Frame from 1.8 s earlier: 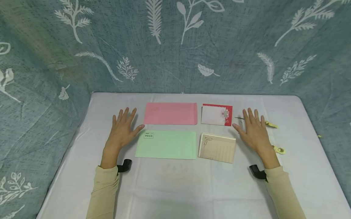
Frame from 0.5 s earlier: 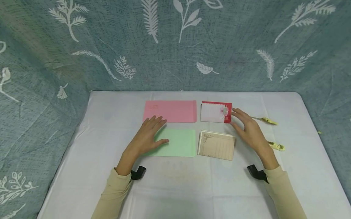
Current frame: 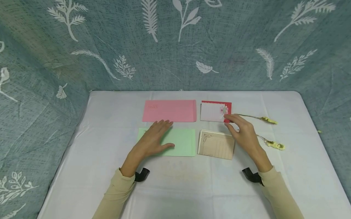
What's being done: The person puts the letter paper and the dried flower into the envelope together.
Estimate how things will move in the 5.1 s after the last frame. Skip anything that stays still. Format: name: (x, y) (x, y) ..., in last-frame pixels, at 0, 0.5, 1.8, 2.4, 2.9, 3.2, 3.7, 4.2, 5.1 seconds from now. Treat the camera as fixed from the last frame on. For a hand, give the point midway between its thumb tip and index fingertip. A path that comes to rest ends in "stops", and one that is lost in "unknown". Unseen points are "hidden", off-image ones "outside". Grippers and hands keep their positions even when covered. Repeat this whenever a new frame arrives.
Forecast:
right hand: (217, 121) (205, 127) (187, 139) (188, 136) (188, 135) (188, 135) (188, 136) (196, 133) (219, 136)

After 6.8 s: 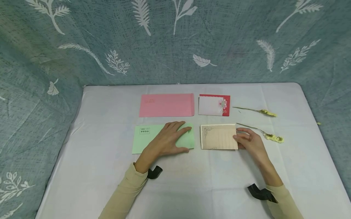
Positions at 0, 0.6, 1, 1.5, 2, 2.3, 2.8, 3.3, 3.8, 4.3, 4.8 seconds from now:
folded beige letter paper: (219, 137) (217, 138) (216, 136) (211, 135) (209, 135) (208, 136) (206, 137) (206, 137) (201, 137) (198, 136) (196, 136)
right hand: (226, 132) (224, 135) (223, 134) (218, 134) (215, 133) (214, 134) (212, 134) (212, 135) (208, 133) (203, 134) (201, 135)

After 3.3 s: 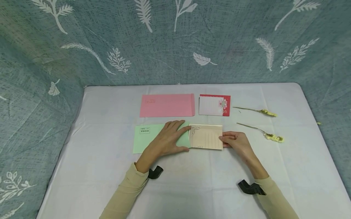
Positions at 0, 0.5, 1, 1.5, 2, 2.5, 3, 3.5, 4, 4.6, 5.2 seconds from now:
folded beige letter paper: (206, 137) (201, 136) (197, 135) (196, 136) (197, 135) (197, 135) (197, 136) (198, 138) hidden hidden hidden
right hand: (213, 135) (208, 133) (203, 134) (201, 134) (198, 134) (195, 134) (192, 135) stops

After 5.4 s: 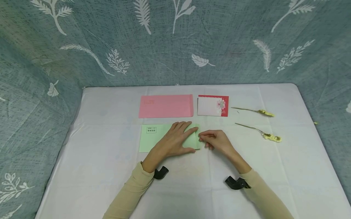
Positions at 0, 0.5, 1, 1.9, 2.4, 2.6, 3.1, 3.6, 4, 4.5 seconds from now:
yellow dried flower with stem: (261, 132) (261, 132) (261, 132) (261, 132) (262, 132) (261, 131) (262, 125) (247, 130) (231, 132) (218, 134)
right hand: (193, 135) (210, 128) (233, 122) (266, 130) (264, 136) (264, 136) (264, 131) (252, 131) (237, 132) (225, 131)

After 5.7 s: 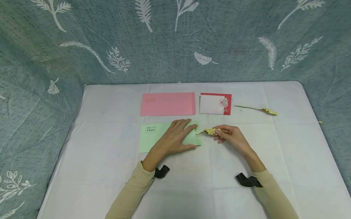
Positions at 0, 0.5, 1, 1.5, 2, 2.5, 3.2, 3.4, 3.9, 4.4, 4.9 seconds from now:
right hand: (206, 130) (196, 132) (193, 133) (190, 134) (192, 133) (195, 132) (192, 133) (190, 133) (190, 133) (190, 132) (195, 129)

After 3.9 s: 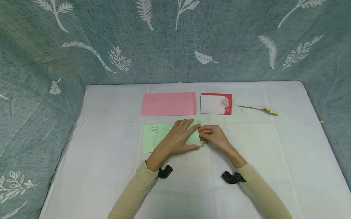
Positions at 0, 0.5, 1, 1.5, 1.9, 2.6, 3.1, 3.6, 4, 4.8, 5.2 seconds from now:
left hand: (192, 136) (192, 135) (193, 137) (193, 137) (192, 134) (185, 119) (186, 111) (183, 108) (185, 107) stops
right hand: (191, 132) (191, 131) (196, 128) (198, 125) (199, 124) (198, 114) (195, 107) (191, 103) (189, 102) stops

